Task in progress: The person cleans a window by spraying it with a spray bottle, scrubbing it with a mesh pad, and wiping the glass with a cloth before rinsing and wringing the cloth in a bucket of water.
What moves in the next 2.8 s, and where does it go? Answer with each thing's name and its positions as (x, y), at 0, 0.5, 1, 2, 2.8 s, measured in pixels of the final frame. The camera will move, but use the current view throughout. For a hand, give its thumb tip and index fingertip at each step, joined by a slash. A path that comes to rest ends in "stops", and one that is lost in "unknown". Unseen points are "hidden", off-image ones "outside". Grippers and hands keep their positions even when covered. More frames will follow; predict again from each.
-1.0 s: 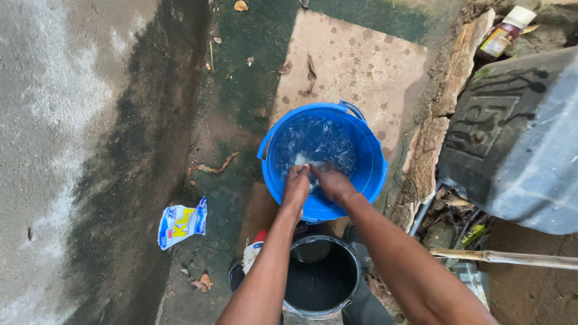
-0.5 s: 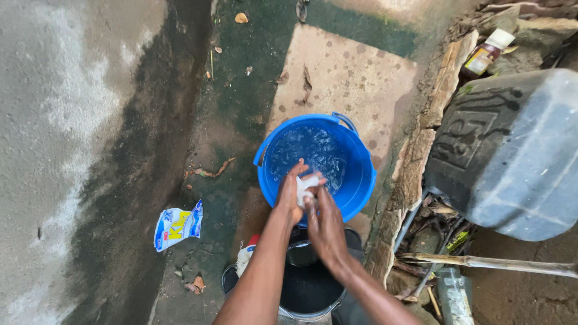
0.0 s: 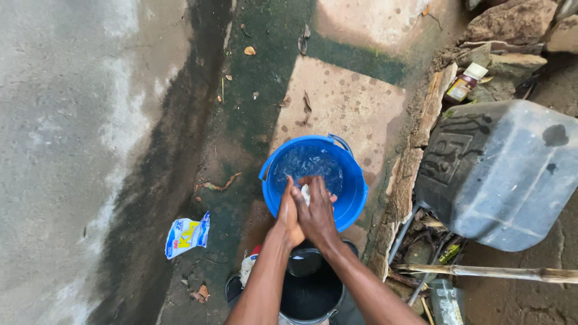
white cloth: (305, 194) (314, 205) (319, 227) (354, 253) (332, 230)
left hand: (290, 179)/(320, 182) (326, 235)/(329, 208) (332, 245)/(332, 234) (348, 268)/(346, 256) (338, 259)/(331, 244)
right hand: (296, 193)/(304, 186) (326, 196)/(310, 186) (338, 244)/(311, 210) (369, 284)/(331, 253) (353, 266)/(353, 277)

